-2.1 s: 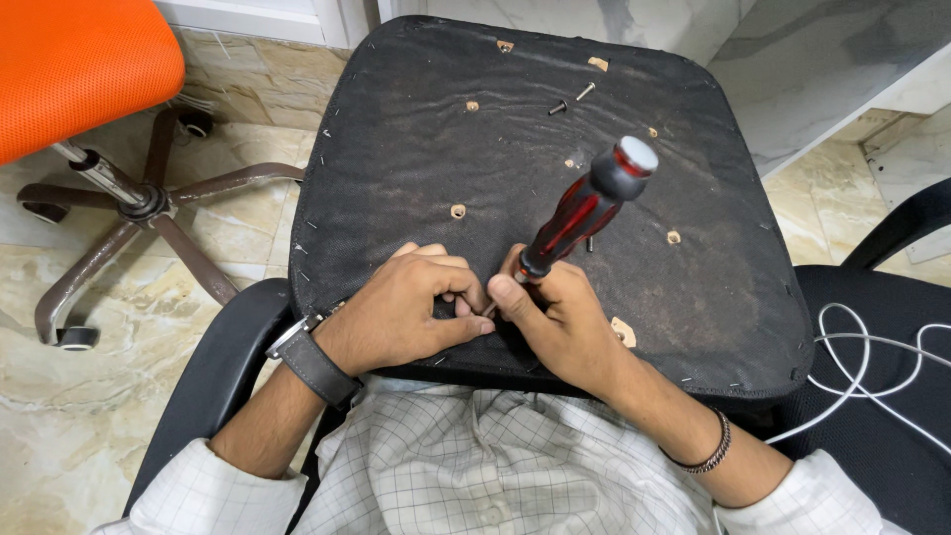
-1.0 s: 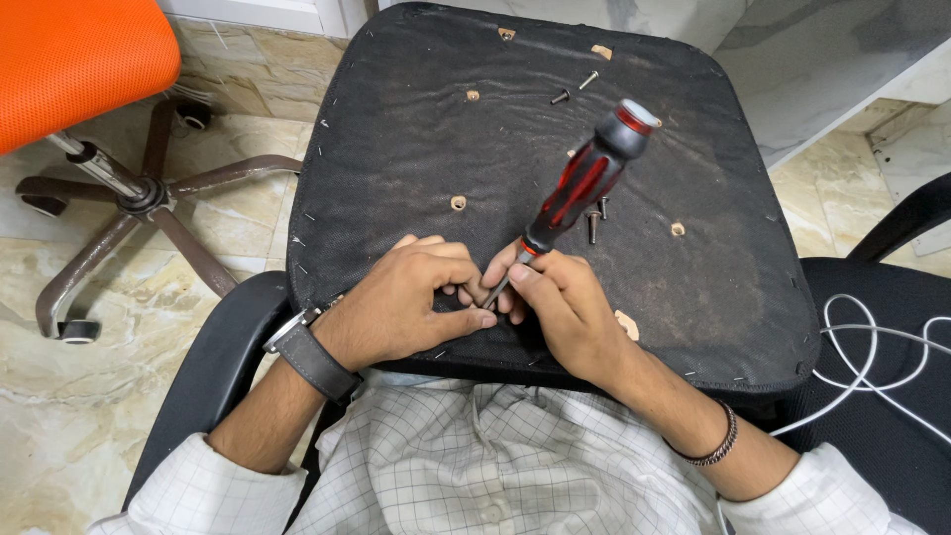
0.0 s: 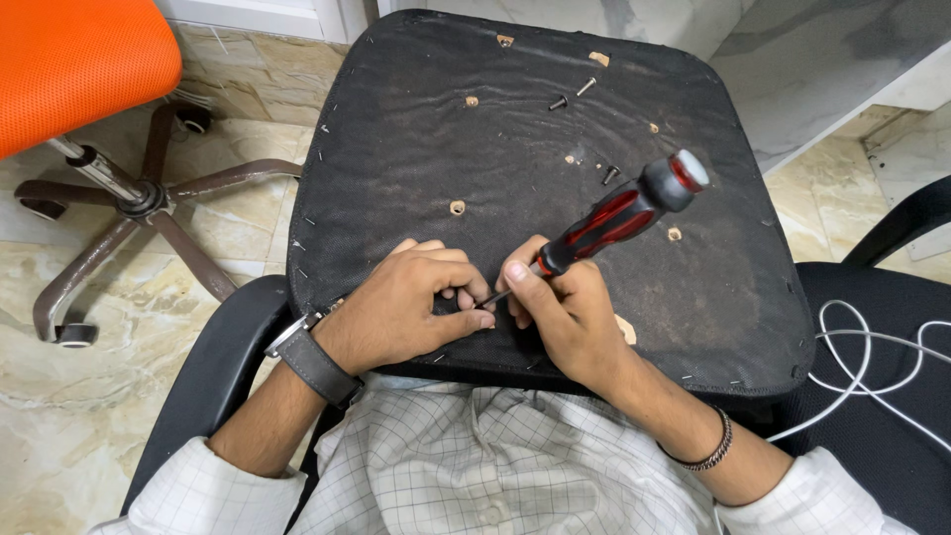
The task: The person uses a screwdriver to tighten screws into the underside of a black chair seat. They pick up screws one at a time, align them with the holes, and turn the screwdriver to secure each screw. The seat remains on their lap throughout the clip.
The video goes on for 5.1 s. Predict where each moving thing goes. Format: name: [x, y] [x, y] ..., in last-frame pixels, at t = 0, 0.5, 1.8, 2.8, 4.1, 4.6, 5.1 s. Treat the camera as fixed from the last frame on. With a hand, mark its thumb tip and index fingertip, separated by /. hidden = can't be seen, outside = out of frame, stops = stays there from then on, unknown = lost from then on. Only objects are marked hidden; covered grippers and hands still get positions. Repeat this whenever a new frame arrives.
red and black screwdriver: [594, 233] [685, 171] [709, 258] [759, 175] [727, 210] [736, 197] [688, 187]
black chair seat: [542, 205] [542, 205] [533, 199] [531, 194] [513, 234] stops
dark metal screw: [595, 231] [595, 231] [595, 231] [595, 231] hidden [452, 229] [519, 310]
dark metal screw: [478, 308] hidden hidden [393, 285] stops
left hand: [490, 326]/[478, 309] [504, 319]/[491, 305] [577, 311]/[563, 249] [375, 199]/[345, 172] [548, 243]/[526, 226] [454, 242]/[466, 247] [520, 327]/[516, 315]
right hand: [516, 266]/[503, 294] [594, 208]/[572, 232] [749, 217]/[734, 209] [727, 191]/[749, 179] [703, 221]/[742, 212] [711, 207]/[689, 234] [626, 206]/[642, 211]

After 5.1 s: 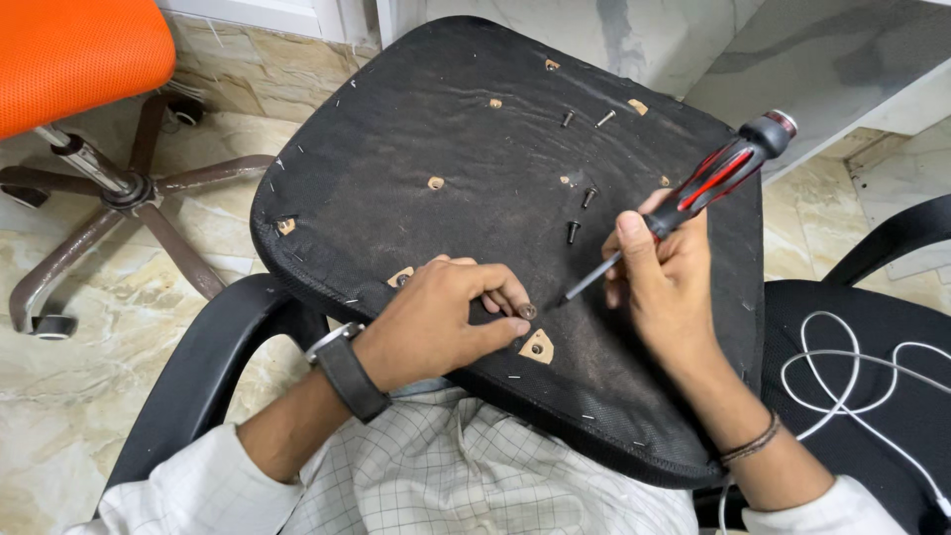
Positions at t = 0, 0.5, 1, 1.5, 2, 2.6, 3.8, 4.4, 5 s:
red and black screwdriver: [691, 198] [704, 244] [723, 269] [724, 286] [706, 261] [703, 262] [686, 270] stops
dark metal screw: [526, 312] [537, 330] [540, 335] [538, 338] [541, 337] [548, 345] stops
left hand: [524, 329]/[520, 318] [539, 358]/[527, 339] [537, 359]/[523, 345] [534, 362]/[520, 346] [541, 360]/[529, 344] [542, 367]/[537, 350] [548, 356]/[537, 345] [546, 370]/[535, 350] [442, 365]/[413, 359]
right hand: [630, 214]/[645, 220] [637, 253]/[653, 237] [655, 272]/[664, 255] [645, 292]/[654, 274] [642, 273]/[652, 258] [639, 272]/[650, 261] [598, 318]/[574, 316] [584, 321]/[571, 324] [586, 315]/[572, 319]

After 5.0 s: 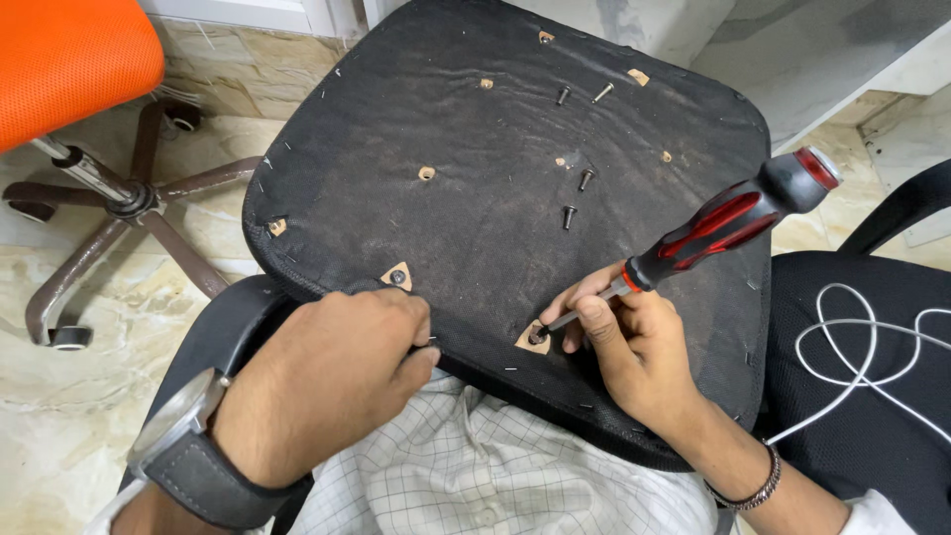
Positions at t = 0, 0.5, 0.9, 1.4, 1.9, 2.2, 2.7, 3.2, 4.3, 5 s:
red and black screwdriver: [691, 245] [688, 247] [688, 241] [696, 240] [679, 232] [681, 234] [682, 228] [686, 246] [658, 223] [653, 214]
left hand: [436, 355]/[407, 351] [546, 360]/[530, 334] [548, 344]/[528, 334] [539, 347]/[519, 330] [536, 349]/[524, 333] [536, 350]/[525, 335] [542, 351]/[532, 334] [544, 345]/[527, 328] [537, 350]/[515, 339] [538, 347]/[511, 338]

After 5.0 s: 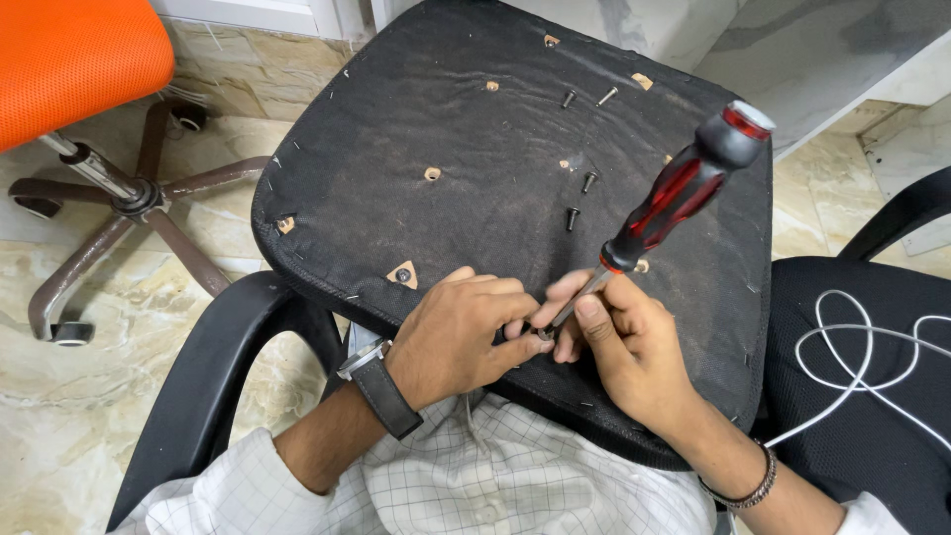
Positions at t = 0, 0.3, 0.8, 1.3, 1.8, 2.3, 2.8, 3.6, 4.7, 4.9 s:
red and black screwdriver: [658, 217] [691, 252] [668, 243] [662, 239] [675, 266] [682, 236] [684, 238] [679, 232] [677, 244] [654, 215]
left hand: [543, 347]/[516, 339] [544, 347]/[529, 332] [544, 350]/[527, 335] [537, 347]/[510, 338] [539, 349]/[522, 335] [550, 350]/[529, 328] [553, 349]/[523, 331] [552, 350]/[528, 329] stops
right hand: [586, 298]/[558, 299] [570, 306]/[568, 304] [582, 301]/[564, 309] [580, 305]/[554, 294] [569, 313]/[546, 307] [572, 300]/[571, 296] [579, 299]/[572, 293] [572, 301]/[569, 295] [577, 300]/[573, 296] [586, 293]/[565, 285]

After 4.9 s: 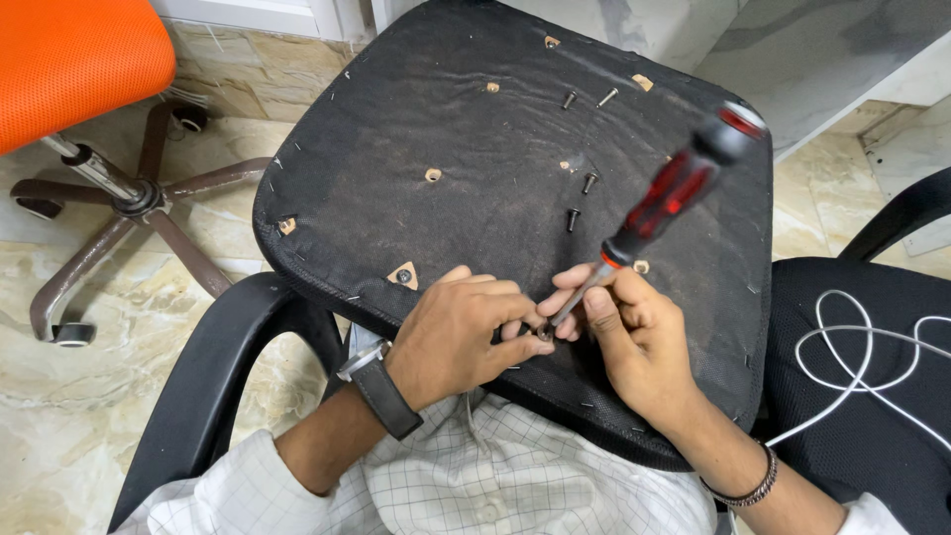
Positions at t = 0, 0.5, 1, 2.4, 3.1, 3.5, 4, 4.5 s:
red and black screwdriver: [654, 215] [684, 267] [678, 250] [664, 238] [653, 230] [671, 241] [668, 227] [665, 227]
left hand: [547, 352]/[535, 331] [544, 349]/[534, 330] [543, 344]/[515, 329] [542, 352]/[527, 330] [541, 352]/[529, 327] [541, 351]/[529, 328] [547, 350]/[528, 330] [544, 351]/[521, 336]
right hand: [586, 294]/[565, 286] [567, 314]/[562, 310] [572, 308]/[543, 298] [574, 302]/[560, 307] [580, 299]/[558, 296] [582, 300]/[563, 298] [593, 293]/[565, 282] [590, 292]/[562, 284]

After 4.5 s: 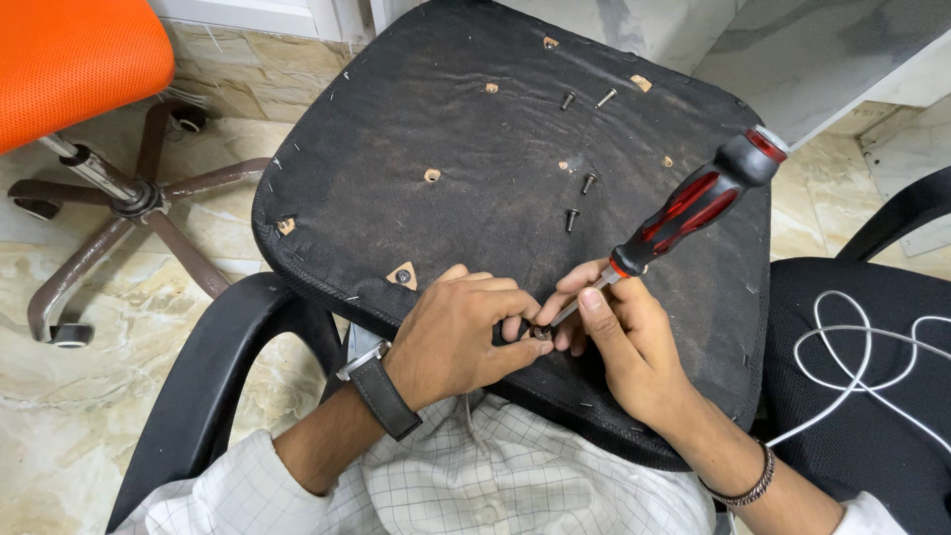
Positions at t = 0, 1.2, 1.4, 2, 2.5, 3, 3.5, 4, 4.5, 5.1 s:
red and black screwdriver: [667, 226] [677, 265] [673, 250] [672, 241] [674, 248] [676, 252] [670, 263] [661, 246] [653, 240] [650, 238]
left hand: [545, 350]/[522, 335] [542, 351]/[539, 322] [544, 351]/[524, 333] [544, 348]/[534, 327] stops
right hand: [592, 291]/[563, 283] [563, 310]/[556, 310] [573, 300]/[552, 299] [564, 301]/[564, 303] [571, 303]/[560, 306] [608, 298]/[564, 292] [599, 304]/[556, 311] [571, 302]/[554, 303] [597, 296]/[555, 292] [577, 302]/[564, 285]

